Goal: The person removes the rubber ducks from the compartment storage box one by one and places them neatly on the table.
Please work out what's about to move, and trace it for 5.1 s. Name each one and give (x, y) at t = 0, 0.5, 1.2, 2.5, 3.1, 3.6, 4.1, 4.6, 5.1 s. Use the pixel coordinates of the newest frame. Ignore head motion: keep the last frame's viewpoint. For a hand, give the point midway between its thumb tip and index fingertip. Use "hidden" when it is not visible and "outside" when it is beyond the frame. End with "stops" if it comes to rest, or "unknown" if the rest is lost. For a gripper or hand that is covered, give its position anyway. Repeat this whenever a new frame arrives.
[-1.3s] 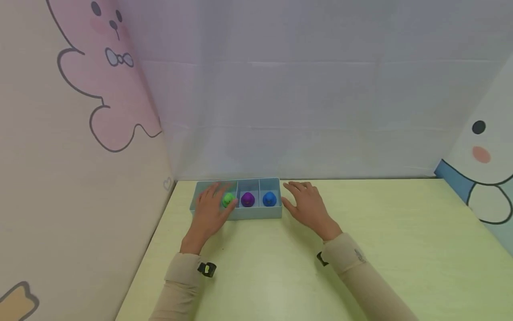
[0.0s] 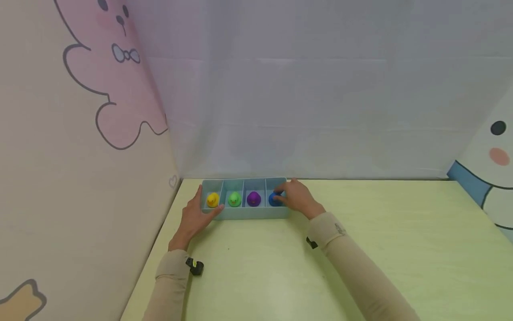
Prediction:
blue rubber duck: (274, 199) (275, 200) (278, 203) (287, 187) (302, 189) stops
right hand: (273, 197) (273, 197) (276, 200) (287, 185) (302, 186) (303, 192) (304, 192) (304, 188) (299, 186)

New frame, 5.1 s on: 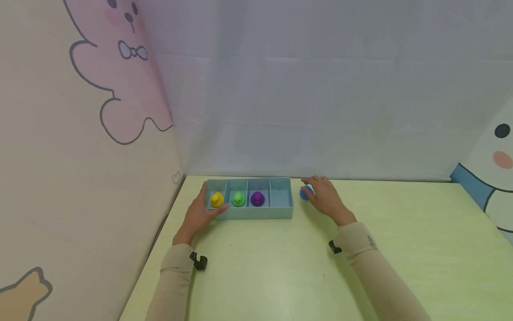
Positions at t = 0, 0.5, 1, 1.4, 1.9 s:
right hand: (301, 185) (289, 184) (276, 187) (266, 190) (258, 193)

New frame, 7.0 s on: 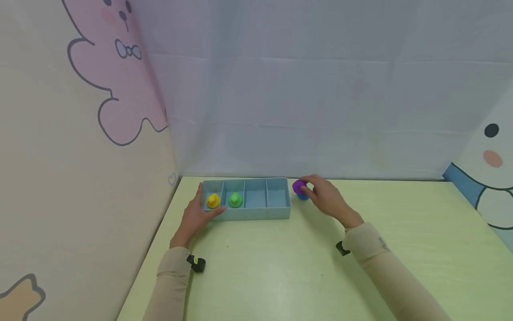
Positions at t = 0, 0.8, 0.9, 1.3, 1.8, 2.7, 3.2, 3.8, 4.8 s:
purple rubber duck: (299, 187) (316, 190) (317, 190) stops
right hand: (300, 185) (316, 187) (317, 187) (321, 190) (321, 191) (321, 188) (314, 185) (299, 184) (271, 186)

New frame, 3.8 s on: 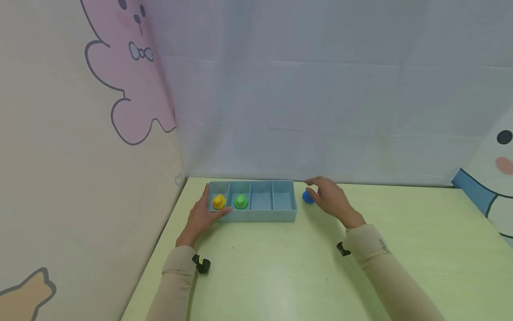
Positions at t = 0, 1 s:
right hand: (305, 187) (277, 187)

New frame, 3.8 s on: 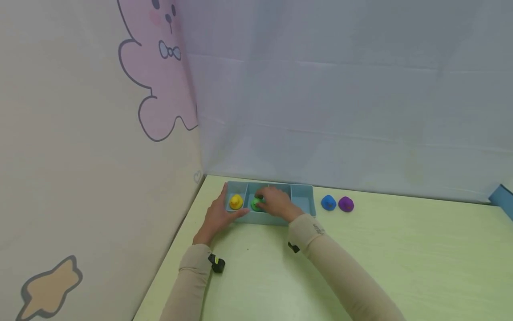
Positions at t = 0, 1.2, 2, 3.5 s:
green rubber duck: (256, 203) (257, 203) (257, 199) (291, 195)
right hand: (254, 202) (255, 201) (255, 197) (289, 193)

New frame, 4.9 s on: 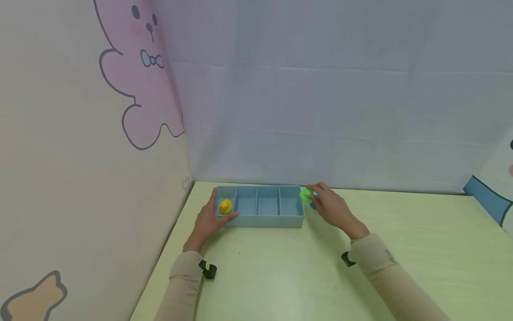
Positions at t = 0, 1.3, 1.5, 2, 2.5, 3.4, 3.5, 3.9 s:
green rubber duck: (306, 195) (328, 197) (332, 196) (340, 197) (345, 199) (349, 205) stops
right hand: (306, 193) (330, 194) (333, 194) (340, 194) (346, 195) (351, 202) stops

